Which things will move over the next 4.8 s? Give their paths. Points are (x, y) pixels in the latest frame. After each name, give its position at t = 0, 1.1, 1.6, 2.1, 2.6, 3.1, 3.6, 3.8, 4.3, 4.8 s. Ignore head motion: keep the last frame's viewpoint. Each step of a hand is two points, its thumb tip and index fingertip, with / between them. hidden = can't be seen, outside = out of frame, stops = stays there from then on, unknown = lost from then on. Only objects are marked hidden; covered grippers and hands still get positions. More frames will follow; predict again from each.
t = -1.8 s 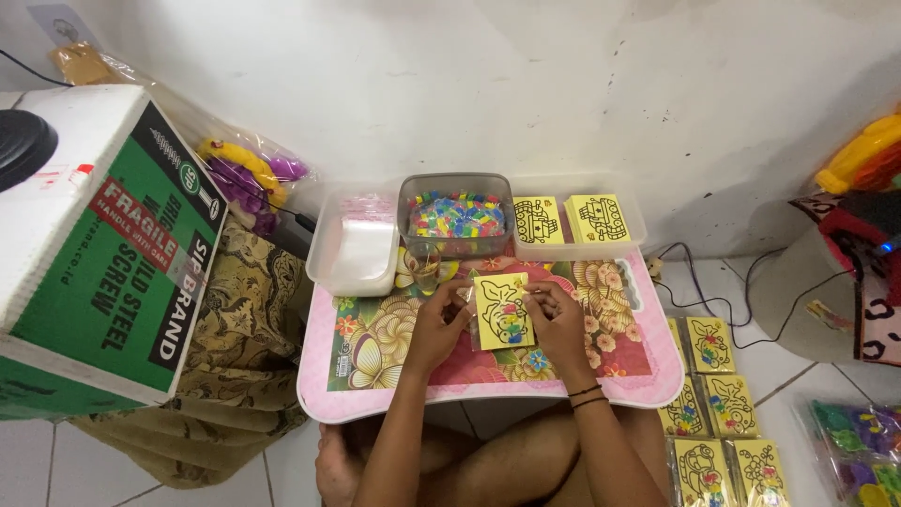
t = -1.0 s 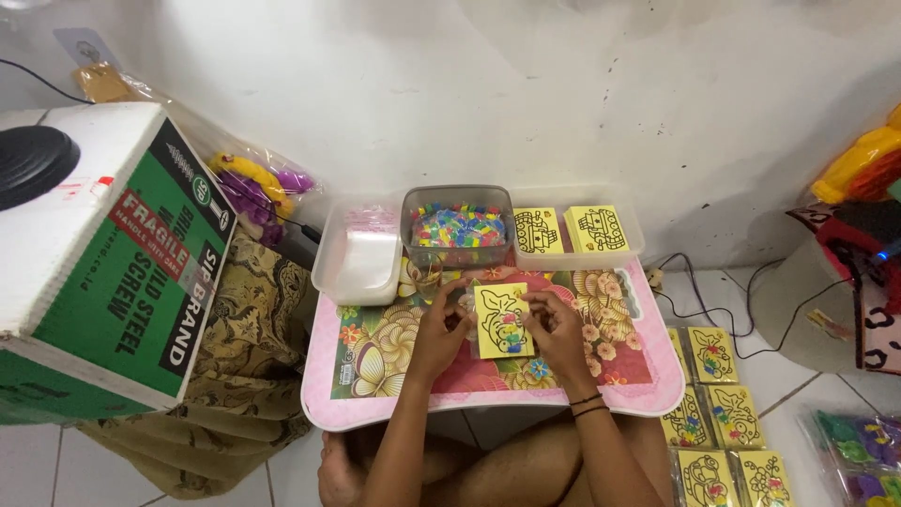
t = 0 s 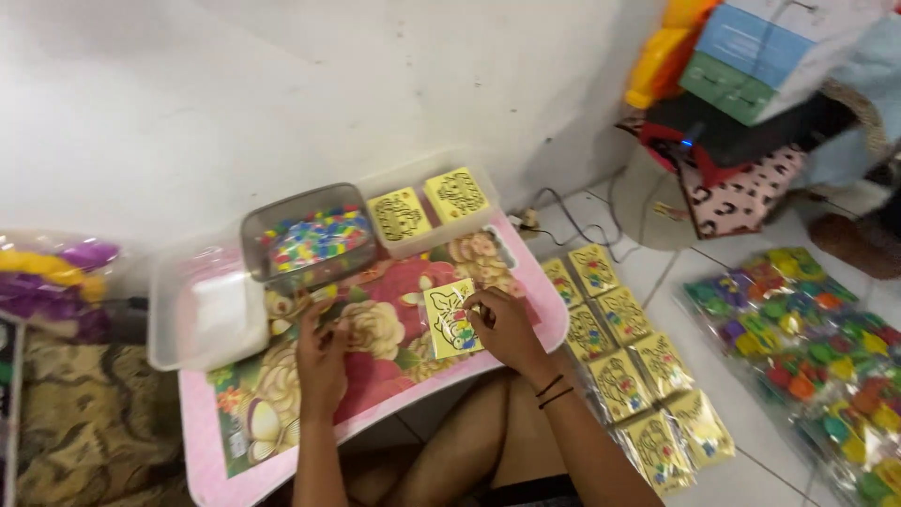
bagged yellow butterfly picture card: (452, 318) (671, 316) (712, 375) (671, 360) (664, 429) (643, 434) (650, 425) (646, 424) (684, 432) hidden
left hand: (344, 323)/(332, 300) (350, 326)/(338, 301) (351, 326)/(339, 301) (347, 326)/(335, 301) (347, 325)/(334, 302) (347, 323)/(334, 300) (353, 321)/(340, 298) (354, 320)/(341, 297) (356, 328)/(343, 301) (361, 326)/(351, 301)
right hand: (470, 317)/(464, 312) (689, 323)/(685, 313) (727, 374)/(724, 370) (687, 361)/(675, 351) (679, 428)/(676, 404) (625, 453)/(636, 407) (623, 443)/(626, 411) (629, 430)/(635, 395) (539, 307)/(539, 269) (381, 312)/(371, 295)

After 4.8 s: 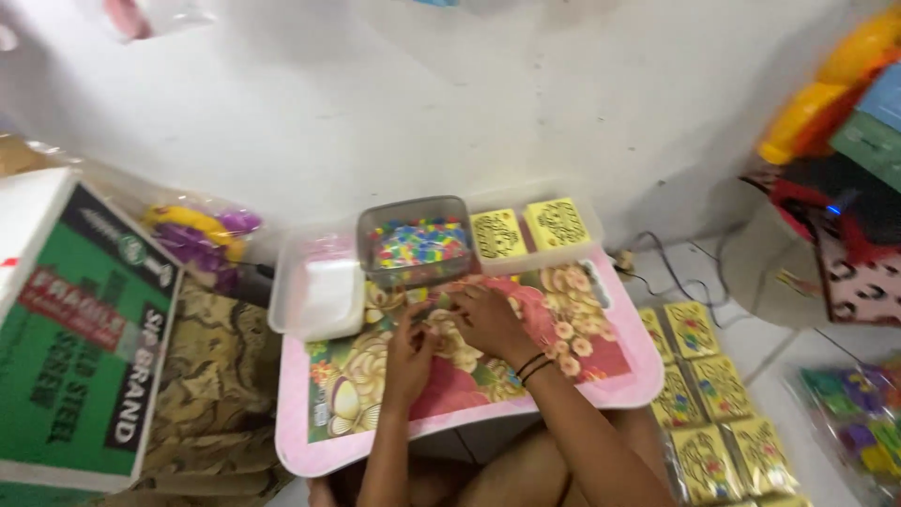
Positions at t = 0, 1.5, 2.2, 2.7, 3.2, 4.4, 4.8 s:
clear plastic bag: hidden (328, 284) (401, 285) (470, 323) (467, 330) (462, 311) (460, 309)
left hand: (436, 329)/(431, 303) (327, 299)/(326, 299) (404, 281)/(399, 280) (471, 329)/(458, 320) (458, 331)/(460, 326) (434, 329)/(442, 331) (434, 330)/(440, 333)
right hand: (455, 319)/(448, 302) (464, 306)/(458, 307) (483, 284)/(469, 299) (474, 308)/(472, 307) (472, 314)/(472, 312) (497, 289)/(495, 287) (501, 289)/(488, 278)

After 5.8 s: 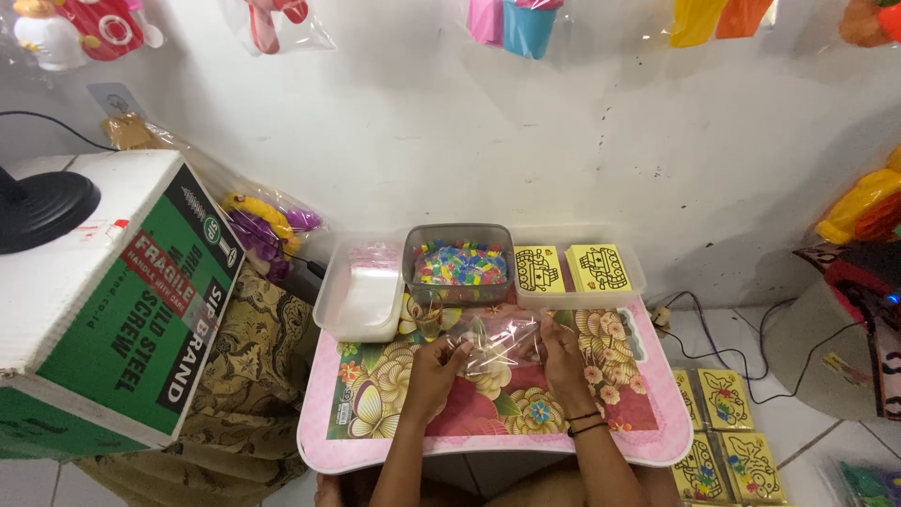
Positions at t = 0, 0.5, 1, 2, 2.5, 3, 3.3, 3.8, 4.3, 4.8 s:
clear plastic bag: (498, 342) (495, 335) (493, 335) (492, 340) (491, 344) (505, 342) (487, 349) (479, 353) stops
right hand: (546, 321)/(527, 339) (570, 312)/(538, 313) (535, 326)/(528, 327) (520, 324)/(509, 340) (530, 321)/(519, 349) (559, 317)/(549, 328) (484, 294)/(480, 285) (430, 301)/(429, 304) stops

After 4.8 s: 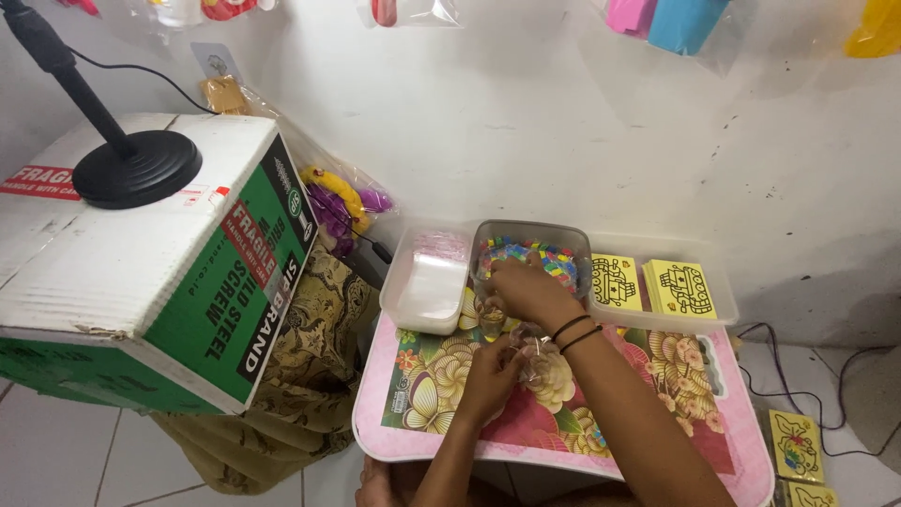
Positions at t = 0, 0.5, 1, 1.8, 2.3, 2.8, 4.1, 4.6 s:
clear plastic bag: (543, 362) (568, 356) (573, 358) (565, 359) stops
yellow tank picture card: (615, 282) (615, 282) (614, 279) (620, 271) (616, 273) (682, 296) (644, 364) (644, 364)
right hand: (496, 303)/(495, 298) (639, 266)/(639, 268) (624, 299)/(636, 291) (625, 293)/(644, 262) (625, 295)/(643, 269) (701, 319)/(713, 303) (675, 355)/(668, 334) (676, 358)/(667, 336)

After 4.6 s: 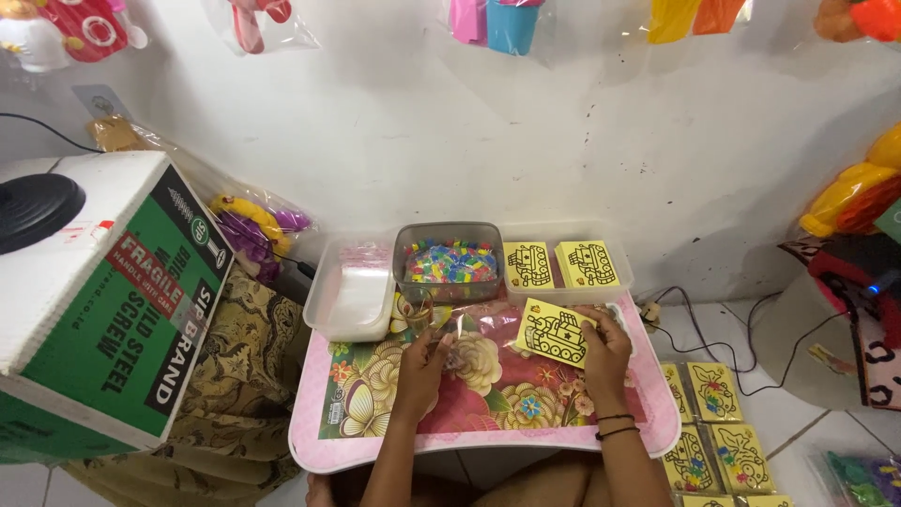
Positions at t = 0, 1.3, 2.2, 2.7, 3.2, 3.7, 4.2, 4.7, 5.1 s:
clear plastic bag: (489, 335) (503, 346) (491, 342) (492, 343) (493, 342) (491, 343) (483, 349) stops
yellow tank picture card: (555, 334) (528, 346) (505, 342) (500, 342) (486, 342) (482, 344) (474, 350) (468, 348) (467, 347)
left hand: (445, 335)/(458, 335) (458, 348)/(464, 344) (450, 344)/(460, 339) stops
right hand: (584, 324)/(575, 305) (550, 334)/(550, 308) (512, 330)/(532, 296) (520, 332)/(533, 301) (524, 333)/(533, 305) (512, 339)/(523, 305) (513, 344)/(522, 303) (515, 341)/(521, 303) (524, 333)/(532, 302)

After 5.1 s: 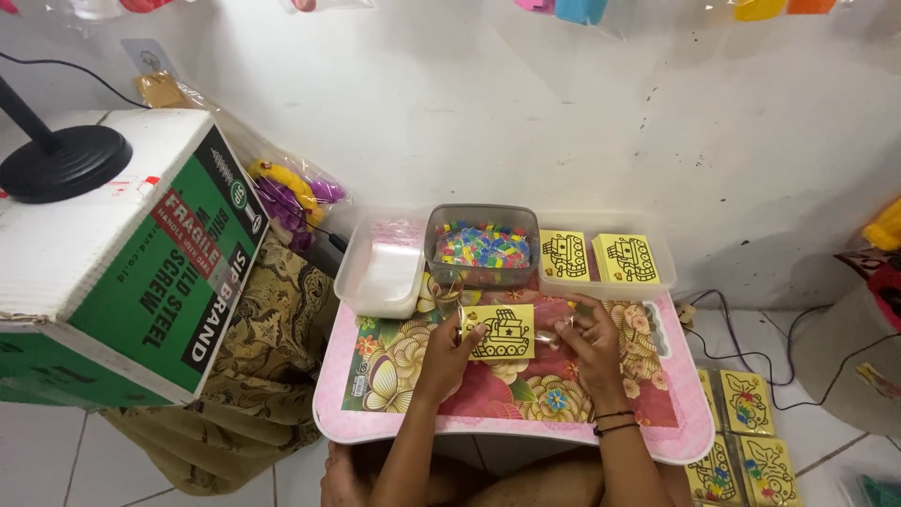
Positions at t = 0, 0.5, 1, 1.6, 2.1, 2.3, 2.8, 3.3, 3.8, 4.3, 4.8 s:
small packet of colorful pieces: hidden hidden hidden hidden hidden (502, 245) (512, 239) (571, 325) (548, 338) (512, 329) (500, 328)
right hand: (559, 324)/(570, 294) (547, 336)/(550, 299) (562, 325)/(566, 300) (569, 283)/(572, 270) (494, 244)/(513, 266) (501, 248)/(518, 263) (526, 246)/(517, 231) (592, 328)/(596, 300) (562, 338)/(565, 302) (534, 333)/(553, 290) (515, 339)/(520, 326)

